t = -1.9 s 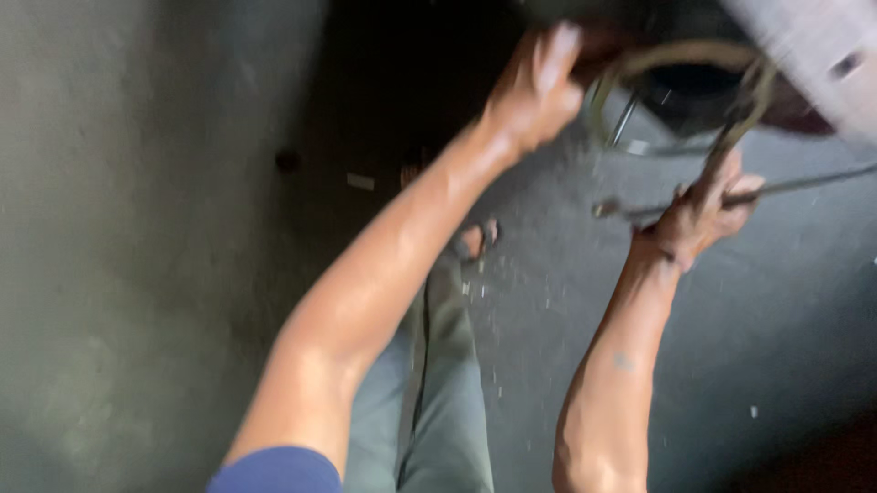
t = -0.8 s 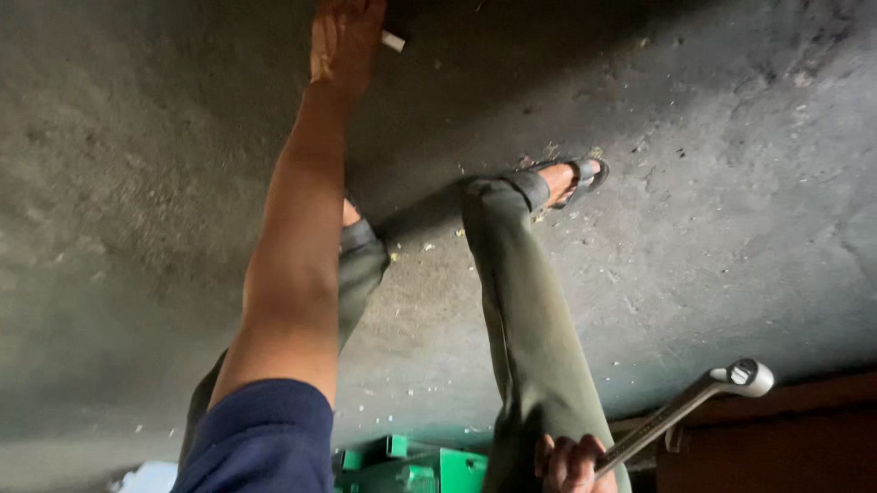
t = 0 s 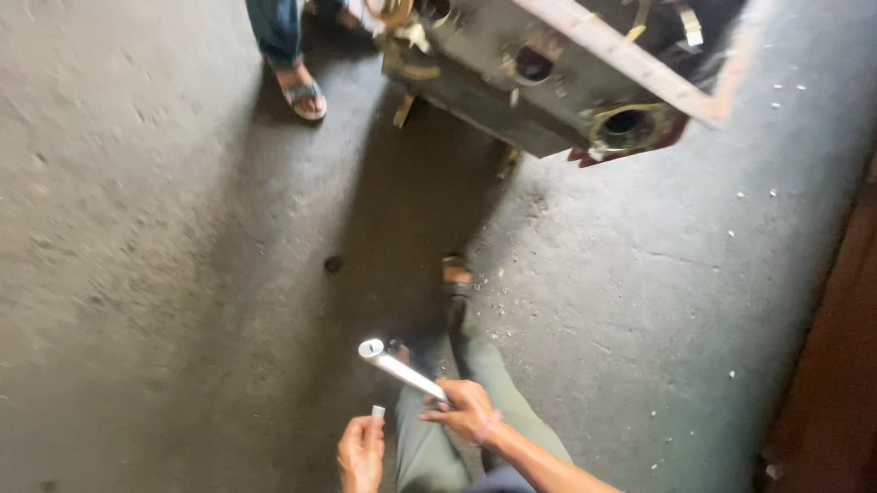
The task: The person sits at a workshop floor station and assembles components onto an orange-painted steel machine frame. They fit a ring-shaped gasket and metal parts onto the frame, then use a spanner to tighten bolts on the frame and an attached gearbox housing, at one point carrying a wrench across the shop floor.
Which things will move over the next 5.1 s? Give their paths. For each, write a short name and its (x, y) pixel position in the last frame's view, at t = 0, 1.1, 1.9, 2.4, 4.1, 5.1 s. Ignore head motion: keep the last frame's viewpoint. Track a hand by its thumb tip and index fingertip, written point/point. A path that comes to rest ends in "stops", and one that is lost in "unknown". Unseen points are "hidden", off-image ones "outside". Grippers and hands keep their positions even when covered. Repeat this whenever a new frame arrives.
long steel ring spanner: (418, 381) (49, 78) outside hidden hidden hidden
small white chalk-like stick: (377, 415) hidden outside hidden hidden hidden
left hand: (379, 411)/(382, 412) outside outside unknown
right hand: (425, 416)/(437, 402) (69, 136)/(73, 122) outside outside unknown

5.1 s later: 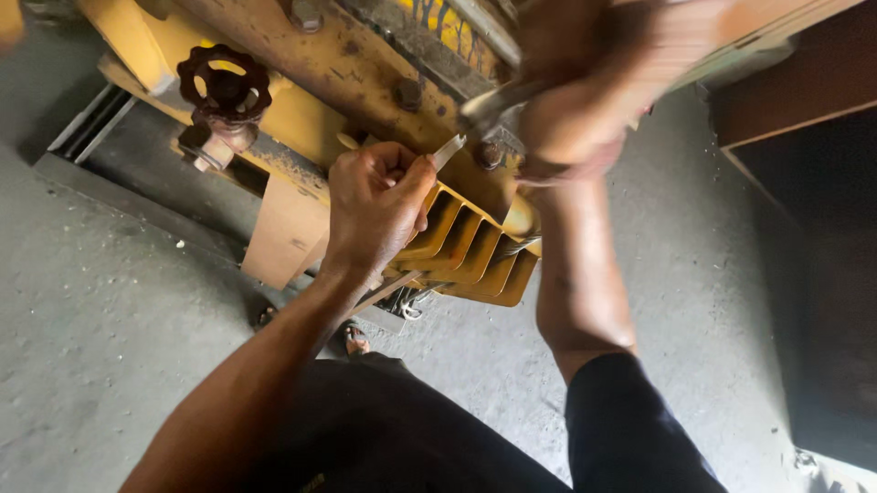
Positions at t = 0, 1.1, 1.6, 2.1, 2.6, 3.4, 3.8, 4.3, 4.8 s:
long steel ring spanner: (562, 75) (674, 352) outside outside outside outside outside hidden hidden
small white chalk-like stick: (447, 151) hidden outside hidden hidden hidden hidden hidden hidden
right hand: outside/(576, 39) (660, 342)/(622, 355) (300, 337)/(331, 332) outside outside outside outside unknown

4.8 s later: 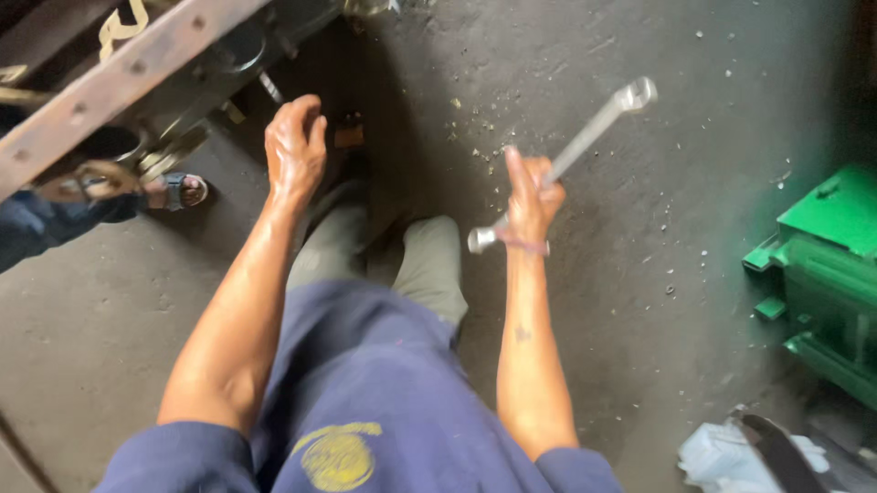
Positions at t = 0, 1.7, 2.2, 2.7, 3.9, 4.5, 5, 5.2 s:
long steel ring spanner: (565, 162) hidden hidden outside outside outside outside outside

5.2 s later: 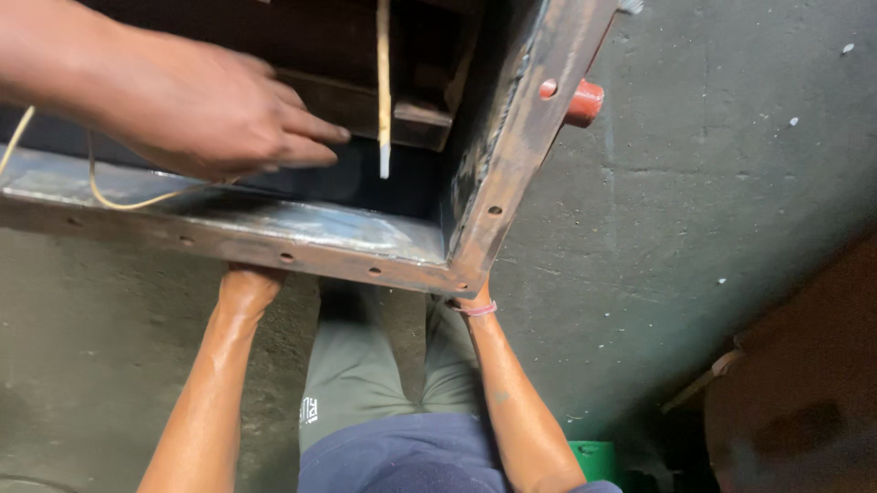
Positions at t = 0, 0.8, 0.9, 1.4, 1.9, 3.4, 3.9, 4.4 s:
long steel ring spanner: (507, 212) (485, 256) (476, 262) (467, 277) (462, 277) hidden hidden (658, 52)
left hand: (283, 244)/(283, 236) (339, 203)/(335, 201) (333, 210)/(336, 207) (309, 227)/(308, 213) (302, 268)/(295, 280) unknown
right hand: (441, 255)/(457, 235) (499, 223)/(507, 217) (492, 227)/(499, 227) (473, 251)/(467, 245) (467, 252)/(463, 248) unknown

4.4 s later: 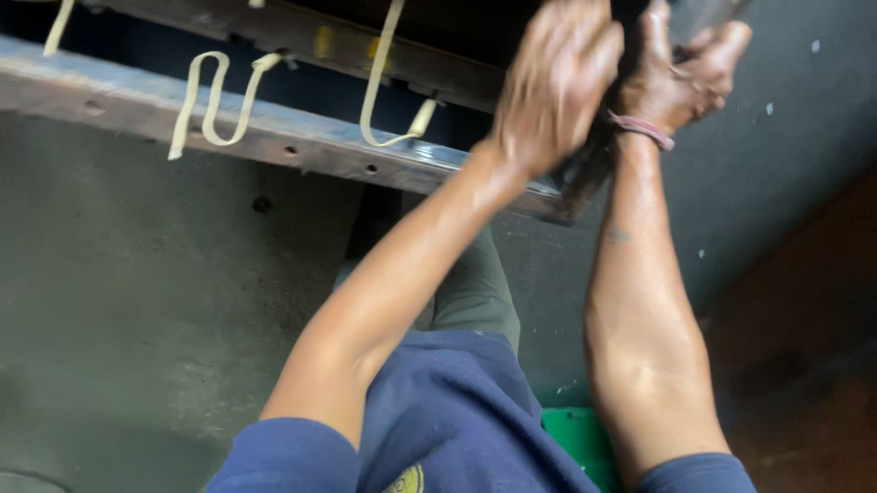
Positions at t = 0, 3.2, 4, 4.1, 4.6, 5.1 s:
long steel ring spanner: (706, 34) hidden (755, 236) (777, 234) outside outside
left hand: (614, 62)/(623, 22) (429, 242)/(432, 241) (583, 103)/(551, 76) (568, 94)/(543, 71) (520, 110)/(501, 102) unknown
right hand: (658, 10)/(700, 44) outside (784, 189)/(749, 212) (834, 148)/(793, 181) outside outside

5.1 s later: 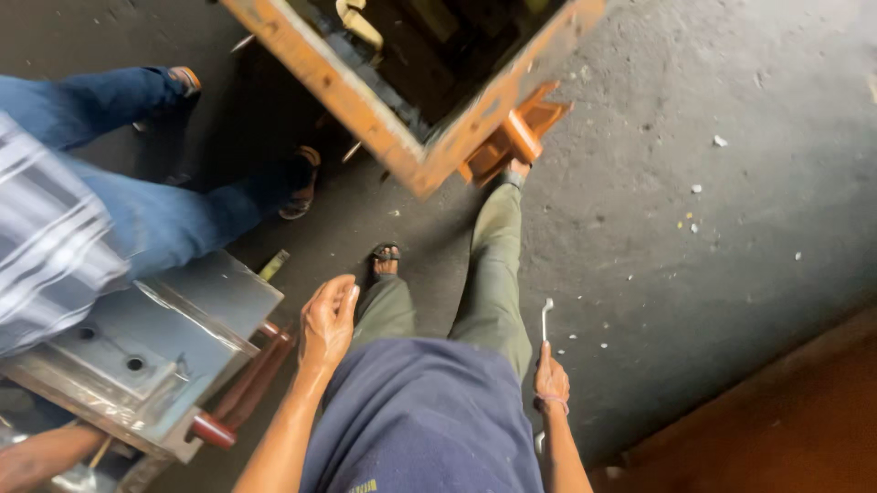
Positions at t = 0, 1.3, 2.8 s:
long steel ring spanner: (545, 356) (614, 284) (619, 289)
left hand: (353, 288)/(350, 279) (409, 208)/(409, 208) (408, 222)/(407, 221)
right hand: (550, 336)/(540, 358) (610, 259)/(612, 300) (611, 264)/(617, 303)

